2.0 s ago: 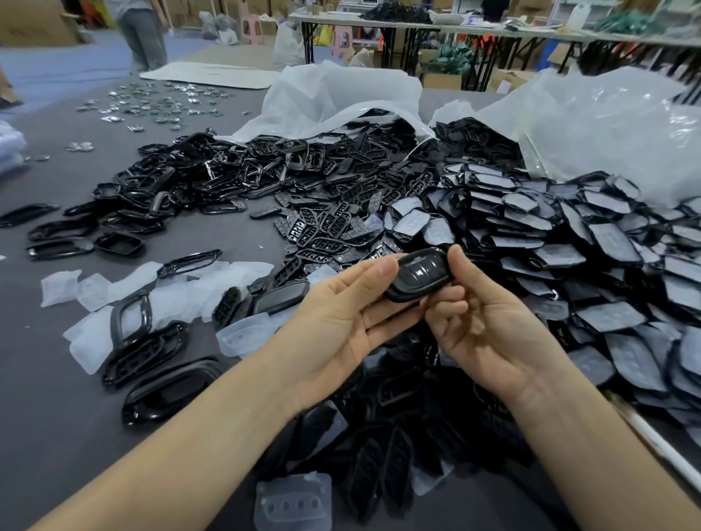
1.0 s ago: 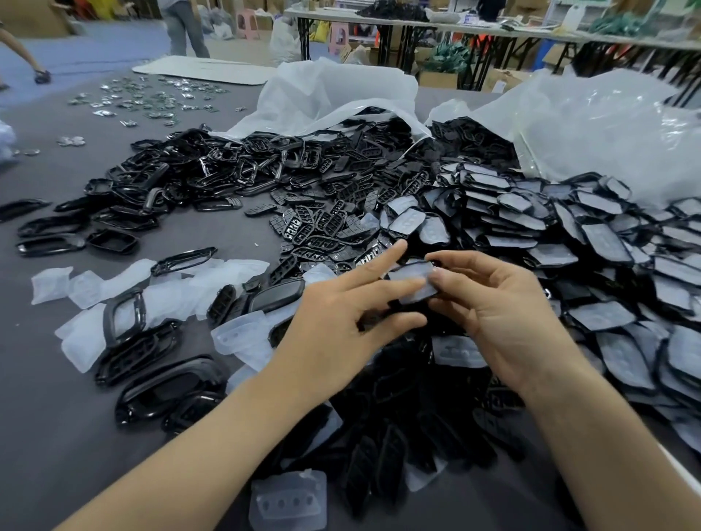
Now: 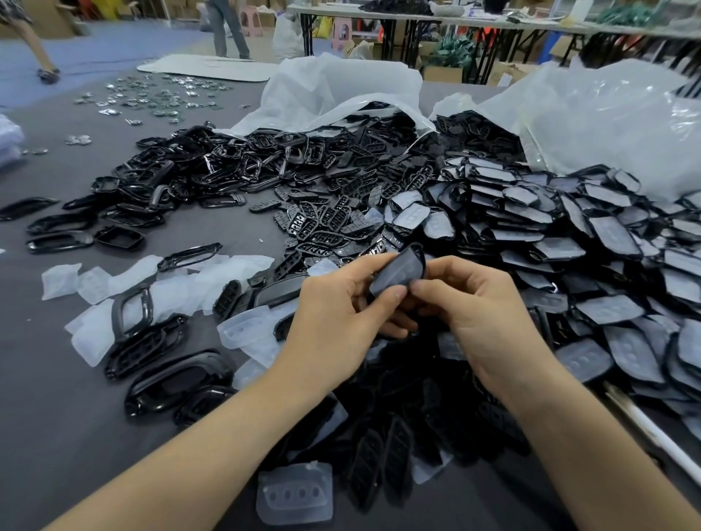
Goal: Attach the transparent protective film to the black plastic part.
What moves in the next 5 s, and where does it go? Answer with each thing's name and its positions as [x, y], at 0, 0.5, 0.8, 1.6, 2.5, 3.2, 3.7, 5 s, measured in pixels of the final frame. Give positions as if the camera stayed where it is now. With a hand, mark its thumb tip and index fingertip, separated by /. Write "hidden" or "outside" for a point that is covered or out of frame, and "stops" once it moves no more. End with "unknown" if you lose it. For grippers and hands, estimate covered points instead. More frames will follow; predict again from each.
black plastic key fob shell: [399, 270] [406, 275] [406, 279] [413, 281] [431, 285] [409, 257] [408, 256] [442, 276]
translucent protective film: [396, 273] [404, 277] [403, 282] [410, 284] [433, 280] hidden hidden [444, 272]
left hand: [402, 289]/[415, 256] [410, 292]/[428, 254] [410, 298]/[420, 248] [393, 277]/[421, 259] [421, 309]/[433, 279] [384, 256]/[411, 251] [381, 257]/[404, 248] [427, 293]/[442, 270]
right hand: [403, 284]/[402, 279] [426, 272]/[412, 285] [413, 263]/[407, 276] [419, 261]/[417, 257] [442, 263]/[448, 255] [445, 251]/[431, 261] [446, 245]/[439, 261] [461, 233]/[440, 261]

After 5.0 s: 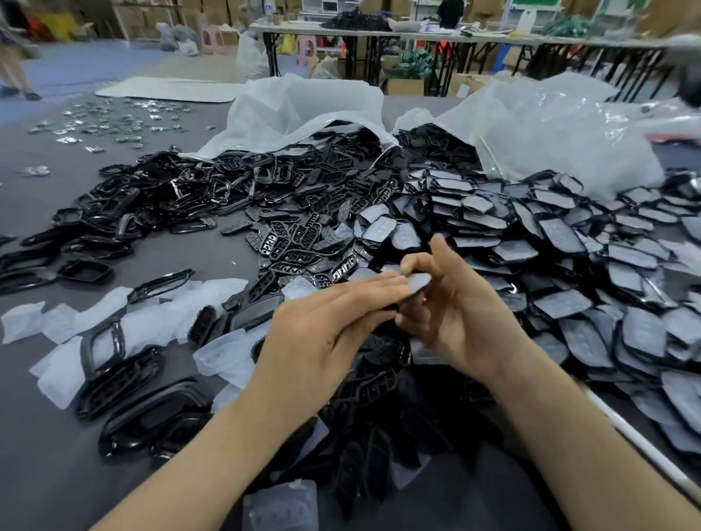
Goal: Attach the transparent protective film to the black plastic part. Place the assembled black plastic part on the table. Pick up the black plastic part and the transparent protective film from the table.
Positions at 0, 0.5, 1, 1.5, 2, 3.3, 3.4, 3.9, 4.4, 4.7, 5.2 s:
black plastic key fob shell: [407, 288] [439, 314] [622, 358] hidden hidden hidden hidden hidden hidden hidden hidden
translucent protective film: [410, 284] [520, 321] [622, 356] hidden hidden hidden hidden hidden hidden hidden hidden
glossy black plastic key fob frame: hidden hidden hidden hidden hidden hidden [247, 256] [334, 264] [346, 273] [350, 275] [356, 279]
black plastic button insert: hidden hidden hidden [273, 350] [264, 315] [353, 290] [353, 291] [359, 266] [358, 267] [358, 271] [358, 276]
left hand: [394, 305]/[407, 282] [421, 350]/[437, 338] [506, 422]/[550, 329] [261, 366]/[270, 334] [247, 317]/[255, 322] [230, 242]/[243, 232] [235, 249]/[250, 238] [321, 269]/[339, 244] [341, 288]/[343, 263] [345, 293]/[350, 253] [350, 297]/[357, 254]
right hand: [422, 246]/[405, 273] [426, 302]/[426, 302] [640, 345]/[621, 333] [643, 293]/[643, 287] [265, 329]/[261, 295] [334, 283]/[353, 304] [332, 284]/[351, 305] [355, 275]/[348, 266] [361, 279]/[341, 269] [356, 281]/[338, 273] [358, 280]/[356, 271]

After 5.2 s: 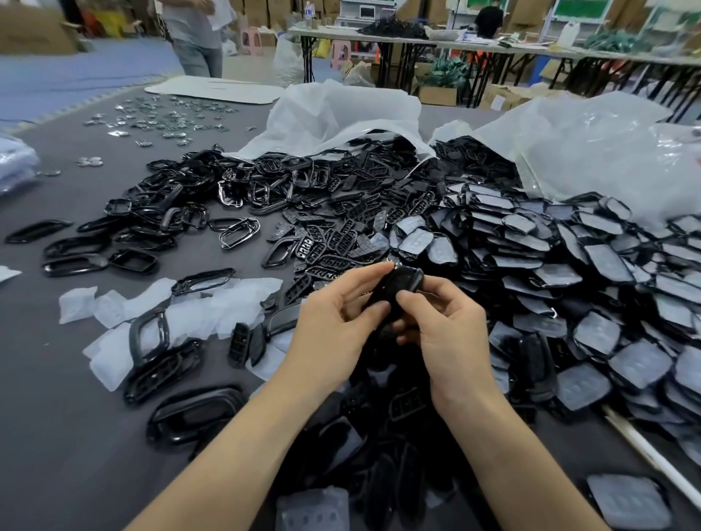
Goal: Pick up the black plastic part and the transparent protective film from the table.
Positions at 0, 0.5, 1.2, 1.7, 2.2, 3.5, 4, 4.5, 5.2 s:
glossy black plastic key fob frame: [394, 291] [409, 285] [409, 293] [401, 293] [399, 291] [385, 303] [384, 299] [380, 301] [380, 288]
black plastic button insert: [396, 289] [409, 282] [407, 289] [401, 290] [399, 288] [388, 303] [385, 298] [380, 300] [381, 287]
left hand: [386, 309]/[398, 267] [391, 304]/[396, 269] [374, 289]/[386, 268] [364, 281]/[380, 272] [368, 282]/[370, 273] [366, 287]/[390, 266] [371, 291]/[397, 268] [373, 281]/[389, 262] [373, 288]/[375, 246]
right hand: [396, 293]/[395, 284] [411, 283]/[412, 281] [404, 286]/[420, 269] [414, 286]/[406, 274] [422, 275]/[398, 279] [393, 294]/[373, 272] [375, 308]/[381, 267] [385, 305]/[382, 299] [390, 297]/[382, 283]

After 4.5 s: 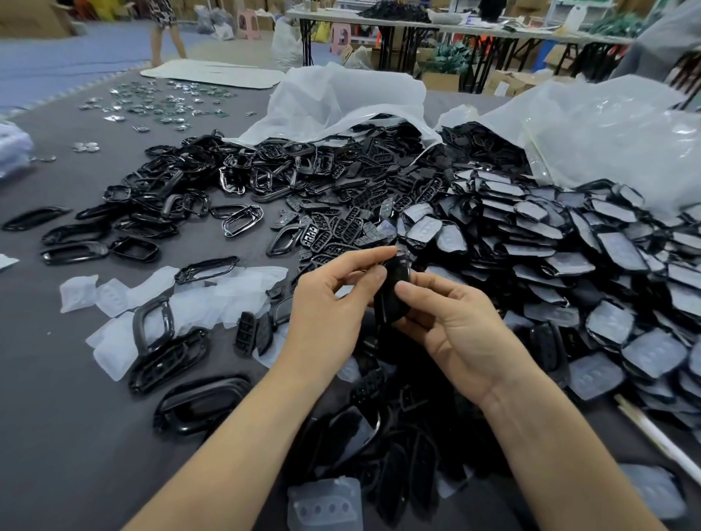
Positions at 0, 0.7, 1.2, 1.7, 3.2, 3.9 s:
glossy black plastic key fob frame: [392, 289] [390, 277] [393, 267] [389, 271] [351, 264] [366, 279]
black plastic button insert: [392, 288] [392, 276] [393, 267] [389, 271] [352, 263] [369, 279]
translucent protective film: hidden hidden hidden hidden [405, 279] [416, 268]
left hand: [384, 269]/[401, 249] [383, 277]/[386, 233] [386, 267]/[396, 250] [382, 279]/[396, 261] [347, 269]/[360, 240] [356, 288]/[364, 271]
right hand: [397, 293]/[394, 288] [402, 285]/[393, 271] [396, 278]/[399, 269] [394, 292]/[383, 282] [408, 270]/[406, 268] [430, 264]/[437, 258]

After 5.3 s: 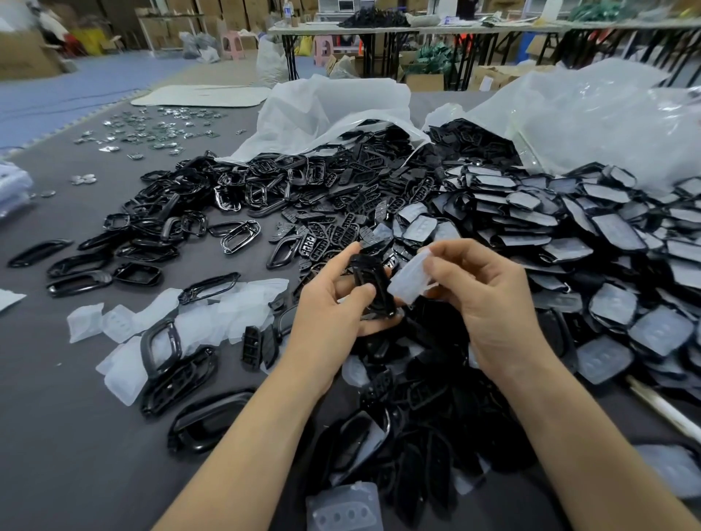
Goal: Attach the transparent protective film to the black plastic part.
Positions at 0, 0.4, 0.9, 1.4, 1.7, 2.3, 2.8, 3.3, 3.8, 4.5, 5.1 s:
glossy black plastic key fob frame: [371, 285] [387, 288] [397, 290] [406, 297] [408, 296] [404, 287] [408, 288] [397, 289] [391, 286] [391, 287] [379, 289]
translucent protective film: [411, 277] [393, 299] [399, 301] [404, 308] [406, 305] [403, 290] [407, 292] [397, 292] [392, 288] [393, 284] [379, 287]
left hand: [371, 284]/[362, 237] [384, 304]/[396, 247] [386, 310]/[409, 255] [392, 299]/[415, 251] [396, 297]/[413, 250] [386, 280]/[401, 276] [402, 290]/[406, 283] [387, 282]/[400, 281] [385, 281]/[400, 280] [381, 276]/[396, 274] [360, 274]/[384, 241]
right hand: [419, 260]/[419, 257] [389, 280]/[390, 277] [390, 281]/[402, 273] [399, 287]/[408, 249] [399, 282]/[404, 251] [411, 272]/[410, 255] [413, 273]/[404, 260] [403, 274]/[414, 271] [401, 277]/[407, 269] [388, 281]/[403, 273] [391, 281]/[392, 278]

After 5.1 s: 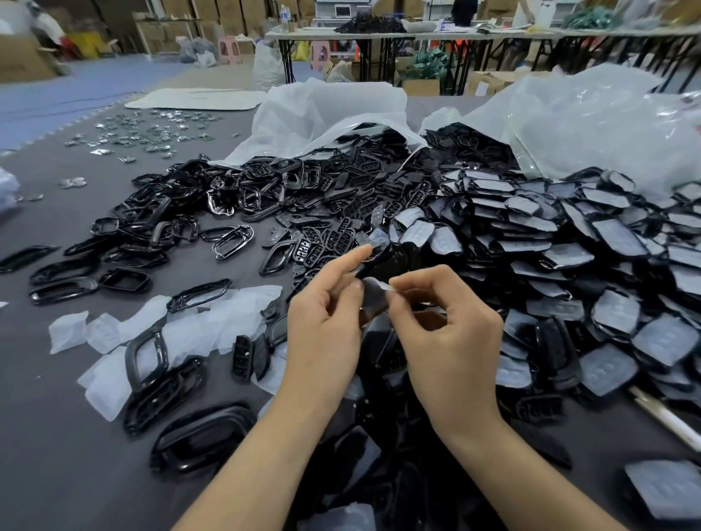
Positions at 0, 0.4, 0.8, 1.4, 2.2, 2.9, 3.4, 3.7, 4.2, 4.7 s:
glossy black plastic key fob frame: [375, 298] [381, 294] [396, 288] [411, 294] [402, 299] [400, 300] [404, 295] [408, 294] [403, 297] [402, 299]
translucent protective film: [375, 296] [383, 290] [397, 287] [409, 300] [400, 303] [398, 304] [402, 297] [406, 297] [402, 300] [401, 303]
left hand: [355, 282]/[380, 248] [361, 277]/[383, 264] [378, 283]/[390, 266] [393, 297]/[406, 284] [388, 293]/[404, 287] [384, 285]/[398, 284] [386, 276]/[397, 280] [385, 288]/[399, 283] [384, 290]/[392, 287] [383, 297]/[392, 288]
right hand: [388, 289]/[388, 286] [402, 278]/[401, 275] [410, 270]/[412, 273] [412, 284]/[436, 256] [403, 281]/[402, 271] [403, 282]/[397, 274] [415, 273]/[408, 274] [417, 273]/[411, 273] [411, 275]/[404, 273] [411, 277]/[404, 274]

